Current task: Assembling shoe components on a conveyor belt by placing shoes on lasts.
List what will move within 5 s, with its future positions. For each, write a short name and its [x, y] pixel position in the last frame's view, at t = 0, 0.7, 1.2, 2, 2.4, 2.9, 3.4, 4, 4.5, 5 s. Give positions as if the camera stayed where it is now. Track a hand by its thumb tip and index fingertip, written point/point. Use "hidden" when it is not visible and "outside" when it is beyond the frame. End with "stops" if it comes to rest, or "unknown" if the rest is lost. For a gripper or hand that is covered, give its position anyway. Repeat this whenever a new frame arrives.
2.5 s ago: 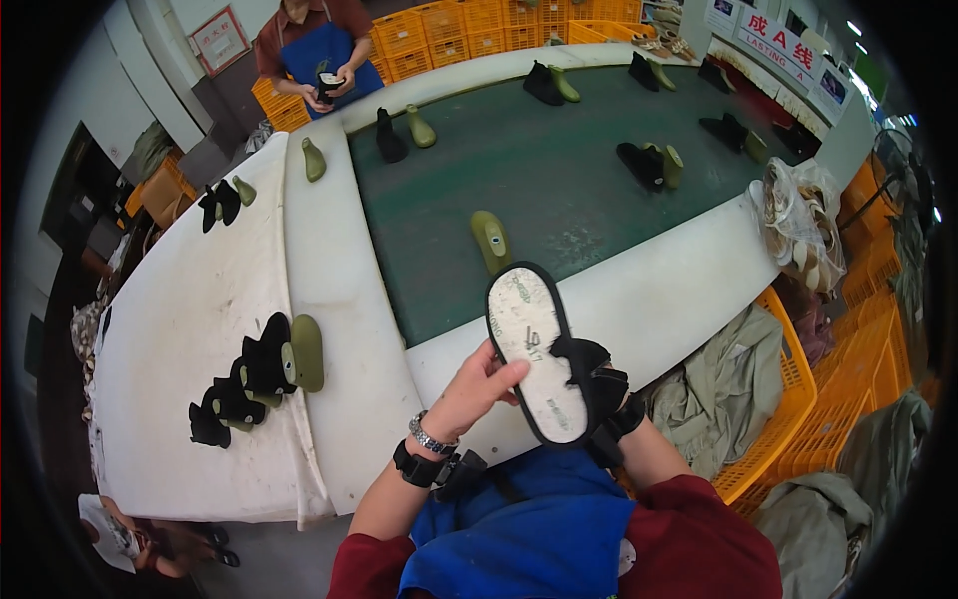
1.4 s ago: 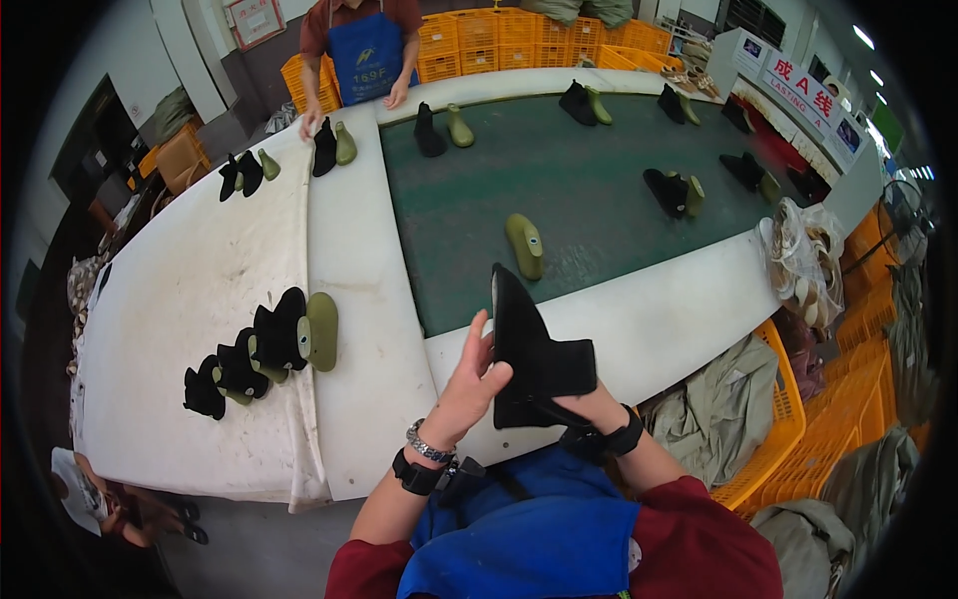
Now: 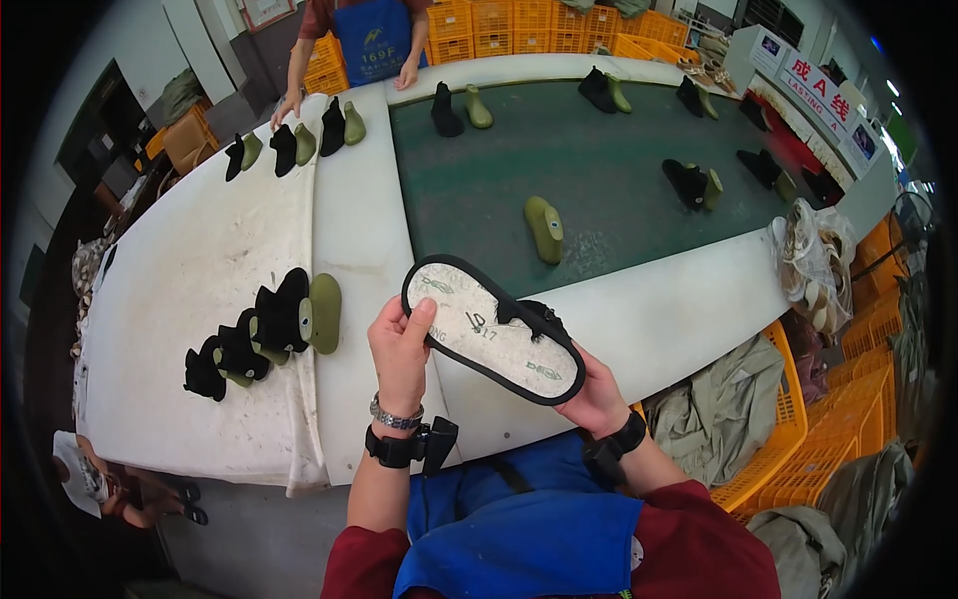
black ankle boot: [494, 329] [473, 345] [468, 363] [500, 359] [448, 327] [604, 272] [511, 197] [531, 187] stops
black ankle boot: [281, 313] [281, 313] [281, 313] [281, 313] [281, 313] [281, 313] [281, 313] [281, 313] [281, 313] [296, 297]
left hand: [429, 298]/[436, 298] [426, 315]/[484, 312] [421, 340]/[470, 329] [460, 350]/[475, 335] [404, 310]/[446, 304] [416, 368]/[416, 346] [399, 439]/[377, 388] [407, 431]/[383, 381] [422, 402]/[398, 363] [338, 317]/[305, 307]
right hand: [575, 343]/[539, 336] [518, 423]/[521, 377] [532, 434]/[529, 415] [498, 407]/[480, 382] [514, 373]/[498, 349] [624, 235]/[629, 238] [529, 214]/[518, 204] [582, 294]/[568, 288] [571, 297]/[574, 290] [572, 296]/[576, 288]

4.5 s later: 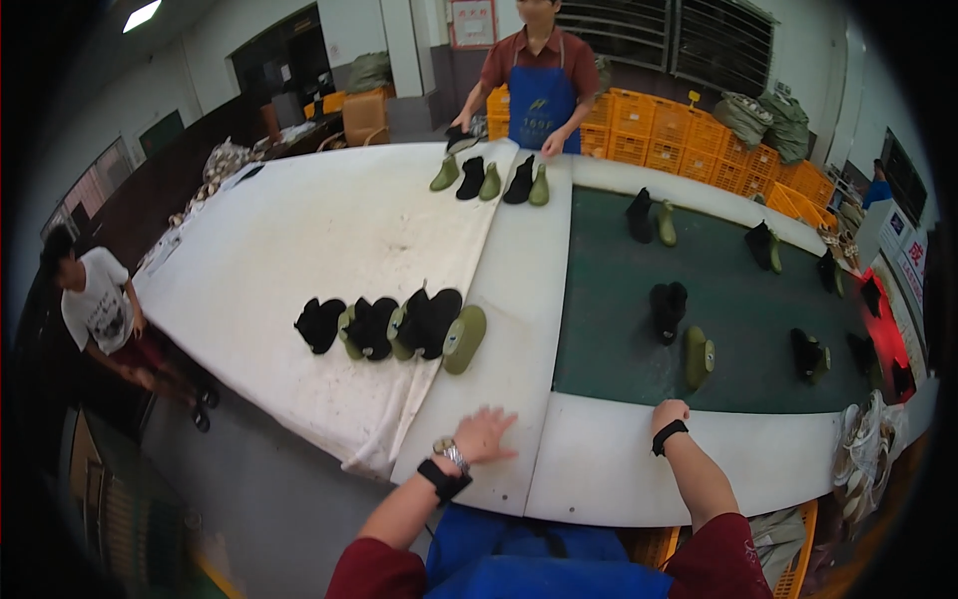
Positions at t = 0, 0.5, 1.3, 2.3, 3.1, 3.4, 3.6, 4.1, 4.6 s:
black ankle boot: [430, 322] [449, 312] [527, 394] [547, 387] [521, 393] [526, 394] [532, 396] [531, 395] [541, 382]
green shoe last: [464, 338] [475, 336] [567, 406] stops
left hand: [512, 451]/[507, 410] [476, 347]/[449, 324] [522, 402]/[518, 391] [527, 401]/[525, 410] [492, 412]/[488, 417] [500, 409]/[498, 415] [510, 406]/[512, 414] [509, 409]/[497, 394] [509, 406]/[498, 396]
right hand: [665, 420]/[669, 415] [666, 419]/[671, 414] [660, 414]/[663, 410] [529, 432]/[544, 414] [523, 427]/[531, 426] [526, 429]/[534, 426] [530, 435]/[538, 430] stops

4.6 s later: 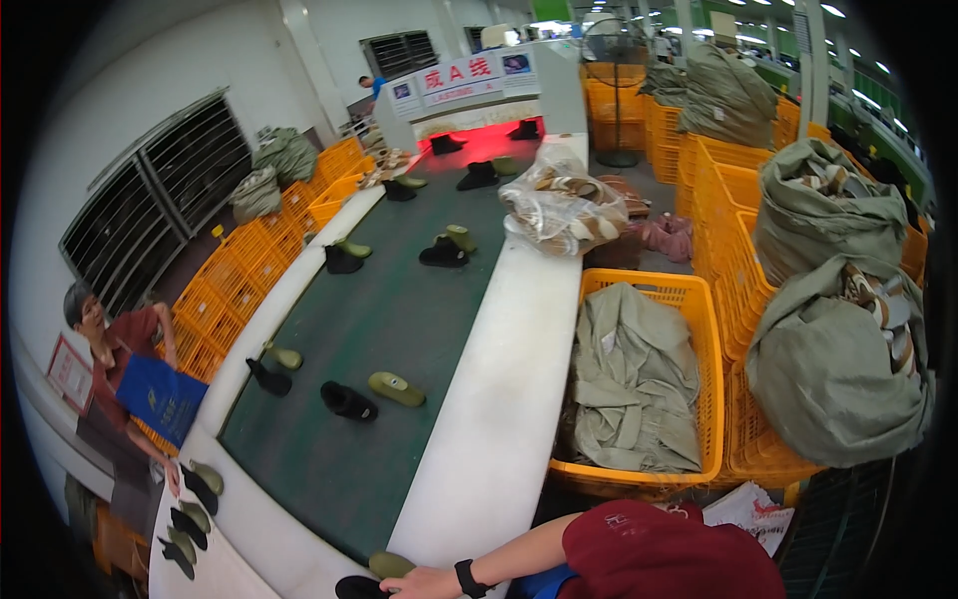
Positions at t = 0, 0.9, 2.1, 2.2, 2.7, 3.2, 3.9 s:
black ankle boot: [359, 589] [373, 597] [387, 595] outside outside outside hidden
green shoe last: [391, 565] [391, 565] [409, 576] stops
left hand: outside [393, 598]/outside outside outside outside outside outside
right hand: outside outside [429, 594]/[394, 582] [431, 595]/[394, 582] outside outside outside

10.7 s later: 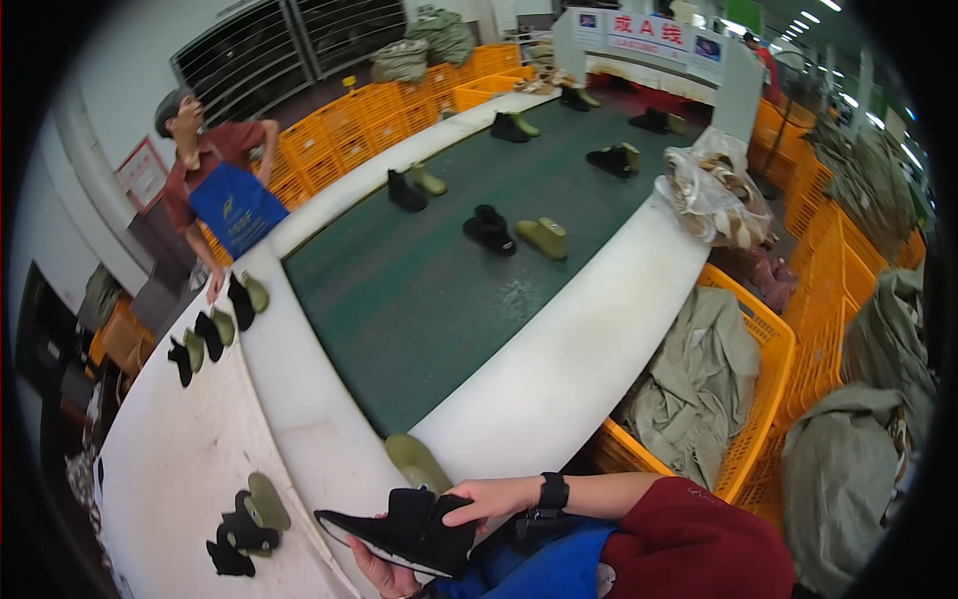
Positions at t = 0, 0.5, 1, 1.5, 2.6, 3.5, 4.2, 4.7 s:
black ankle boot: [407, 532] [389, 486] [396, 497] [389, 508] [395, 509] [351, 513] [344, 538] [340, 553]
green shoe last: [416, 463] [416, 463] [416, 463] [416, 463] [416, 463] [416, 463] [406, 461] [400, 373]
left hand: [375, 549]/[370, 520] [387, 527]/[404, 497] [384, 534]/[366, 502] [340, 525]/[334, 512] [362, 510]/[351, 494] [349, 541]/[338, 510] [326, 544]/[339, 521] [332, 577]/[339, 553]
right hand: [445, 520]/[445, 529] [450, 518]/[442, 504] [448, 495]/[448, 502] [452, 471]/[452, 492] [449, 490]/[434, 507] [405, 514]/[402, 504] [430, 483]/[418, 479] [420, 389]/[415, 388]

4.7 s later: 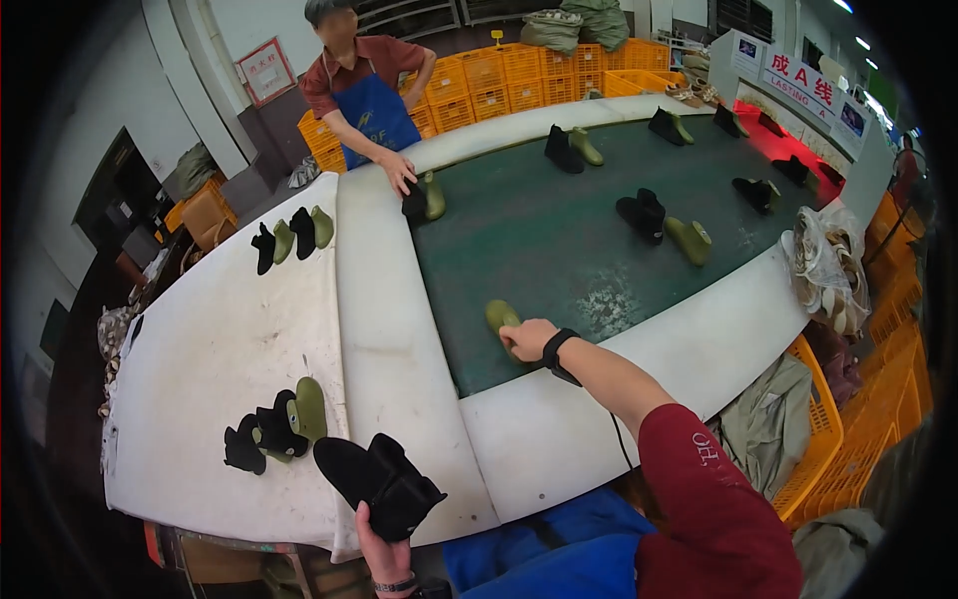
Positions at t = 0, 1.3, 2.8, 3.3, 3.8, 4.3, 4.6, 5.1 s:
black ankle boot: [379, 482] [466, 288] [492, 312] stops
green shoe last: [504, 325] [502, 303] [526, 303] stops
black ankle boot: [280, 425] [280, 425] [280, 425] [280, 425] [299, 409] [373, 394] [396, 386] [416, 398]
green shoe last: [308, 407] [308, 407] [308, 407] [308, 407] [331, 399] [414, 385] [439, 378] [444, 376]
black ankle boot: [244, 446] [244, 446] [244, 446] [250, 432] [266, 414] [330, 405] [348, 401] [359, 432]
green shoe last: [268, 445] [268, 445] [268, 445] [268, 445] [286, 430] [355, 426] [378, 429] hidden
left hand: [358, 503]/[375, 481] [479, 297]/[460, 285] [416, 508]/[386, 490] [254, 430]/[224, 422] [268, 427]/[264, 412] [324, 419]/[320, 400] [354, 384]/[328, 358] [418, 371]/[394, 351]
right hand: [517, 347]/[512, 345] [505, 333]/[504, 330] [561, 344]/[571, 343] [573, 361]/[577, 357] [570, 364]/[576, 362] [550, 365]/[559, 360] [553, 369]/[559, 363] [626, 472]/[618, 451]

